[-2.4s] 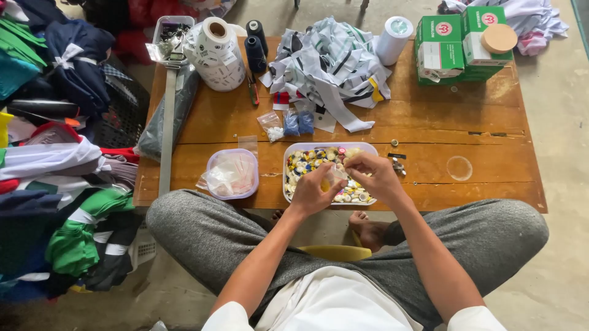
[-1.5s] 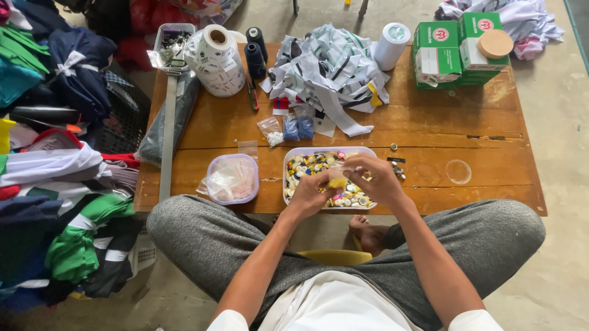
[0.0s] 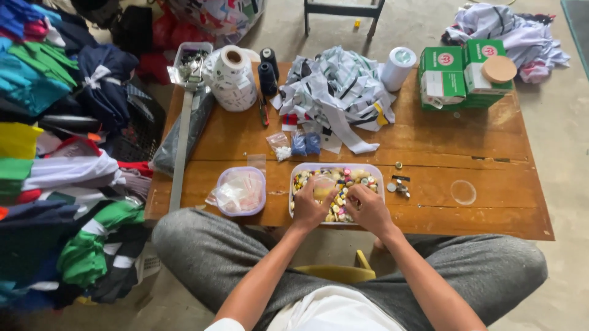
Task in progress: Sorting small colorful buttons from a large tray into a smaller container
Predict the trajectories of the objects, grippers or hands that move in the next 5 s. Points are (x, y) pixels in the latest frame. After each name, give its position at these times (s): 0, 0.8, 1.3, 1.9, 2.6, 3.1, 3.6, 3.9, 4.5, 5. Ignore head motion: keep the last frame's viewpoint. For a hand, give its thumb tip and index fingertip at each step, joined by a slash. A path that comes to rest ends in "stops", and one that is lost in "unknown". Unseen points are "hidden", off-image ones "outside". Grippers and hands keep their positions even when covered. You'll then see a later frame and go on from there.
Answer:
small clear zip bag of yellow buttons: (322, 190) (321, 191) (322, 192) (323, 193) (322, 191) (337, 201) (333, 200) (331, 199) stops
left hand: (340, 189)/(327, 180) (337, 190)/(328, 182) (340, 191)/(329, 182) (340, 193)/(330, 183) (337, 190)/(328, 182) (352, 208)/(342, 192) (348, 201)/(339, 192) (347, 201)/(337, 192) stops
right hand: (345, 201)/(349, 198) (351, 194)/(344, 189) (351, 192)/(344, 189) (351, 193)/(346, 190) (360, 182)/(353, 176) (346, 197)/(344, 189) (352, 198)/(348, 184) (346, 204)/(343, 197) (354, 184)/(348, 177) (359, 185)/(350, 178)

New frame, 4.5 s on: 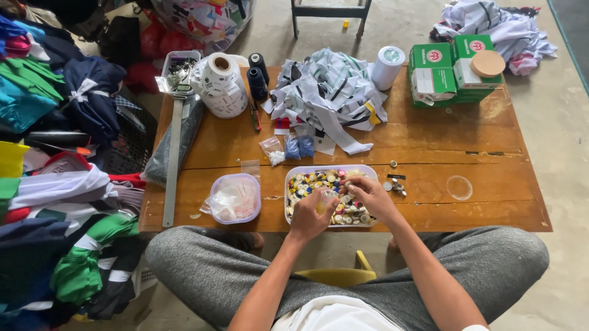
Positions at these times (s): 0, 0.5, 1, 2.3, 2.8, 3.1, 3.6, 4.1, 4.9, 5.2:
right hand: (349, 186)/(343, 178) (353, 186)/(345, 179) (356, 187)/(347, 175) (347, 191)/(340, 179) (341, 196)/(338, 191) (348, 189)/(344, 183) (358, 183)/(356, 179) (346, 193)/(344, 186) (338, 196)/(338, 190) (338, 197)/(335, 195)

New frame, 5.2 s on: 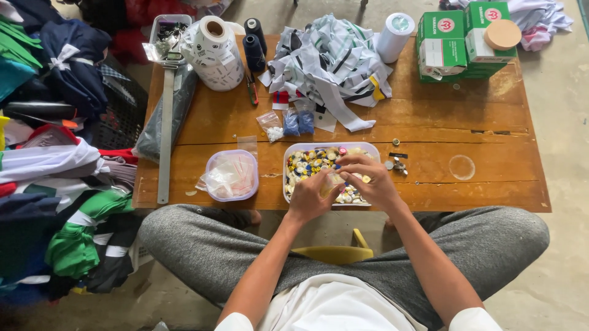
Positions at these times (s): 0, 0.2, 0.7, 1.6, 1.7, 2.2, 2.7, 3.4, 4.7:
small clear zip bag of yellow buttons: (331, 182) (326, 178) (316, 174) (316, 175) (316, 175) (320, 177) (326, 177) (329, 179) (334, 171)
left hand: (343, 186)/(336, 175) (334, 176)/(332, 173) (330, 170)/(320, 165) (330, 171)/(321, 163) (330, 170)/(321, 163) (336, 176)/(326, 169) (338, 178)/(330, 169) (343, 184)/(335, 174) (339, 179)/(338, 167)
right hand: (340, 174)/(337, 172) (347, 163)/(342, 158) (331, 185)/(329, 177) (345, 164)/(340, 157) (343, 170)/(340, 163) (340, 174)/(339, 170) (344, 169)/(338, 166) (337, 173)/(332, 170) (350, 162)/(346, 160)

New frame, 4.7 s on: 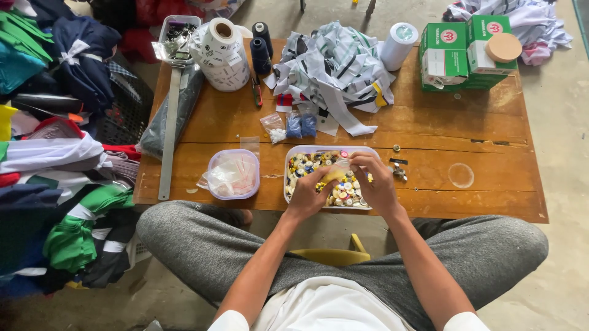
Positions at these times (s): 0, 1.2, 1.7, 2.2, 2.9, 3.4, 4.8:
small clear zip bag of yellow buttons: (335, 173) (332, 176) (328, 179) (322, 179) (318, 174) (319, 176) (330, 184)
left hand: (339, 182)/(339, 170) (338, 180)/(335, 176) (344, 185)/(333, 165) (337, 181)/(328, 161) (329, 176)/(323, 162) (331, 176)/(323, 163) (346, 189)/(339, 173)
right hand: (352, 165)/(348, 163) (345, 176)/(343, 173) (342, 175)/(338, 170) (330, 190)/(329, 181) (354, 161)/(348, 153) (348, 170)/(348, 158) (342, 176)/(342, 170)

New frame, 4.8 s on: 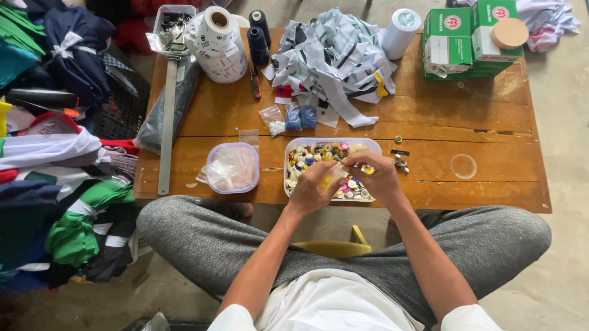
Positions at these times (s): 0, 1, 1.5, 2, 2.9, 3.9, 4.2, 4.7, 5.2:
left hand: (347, 182)/(340, 165) (333, 172)/(323, 160) (334, 173)/(324, 160) (334, 173)/(326, 162) (336, 174)/(328, 162) (339, 173)/(331, 161) (337, 171)/(329, 162) (336, 169)/(326, 160) (339, 173)/(330, 163)
right hand: (343, 169)/(343, 162) (332, 182)/(332, 177) (351, 149)/(343, 146) (345, 160)/(341, 153) (347, 161)/(345, 157) (383, 139)/(355, 143) (350, 167)/(342, 160) (364, 168)/(349, 166) (337, 181)/(338, 166)

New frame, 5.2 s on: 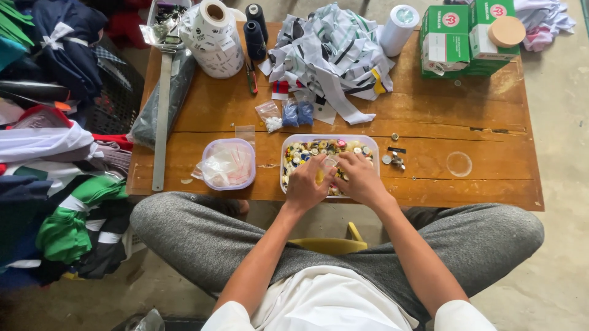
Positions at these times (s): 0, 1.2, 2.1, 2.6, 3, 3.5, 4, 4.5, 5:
right hand: (334, 178)/(335, 163) (355, 163)/(345, 146) (348, 156)/(342, 146) (346, 157)/(341, 149) (327, 181)/(323, 170) (347, 156)/(341, 144) (351, 157)/(342, 146) (341, 165)/(337, 159) (340, 168)/(341, 159)

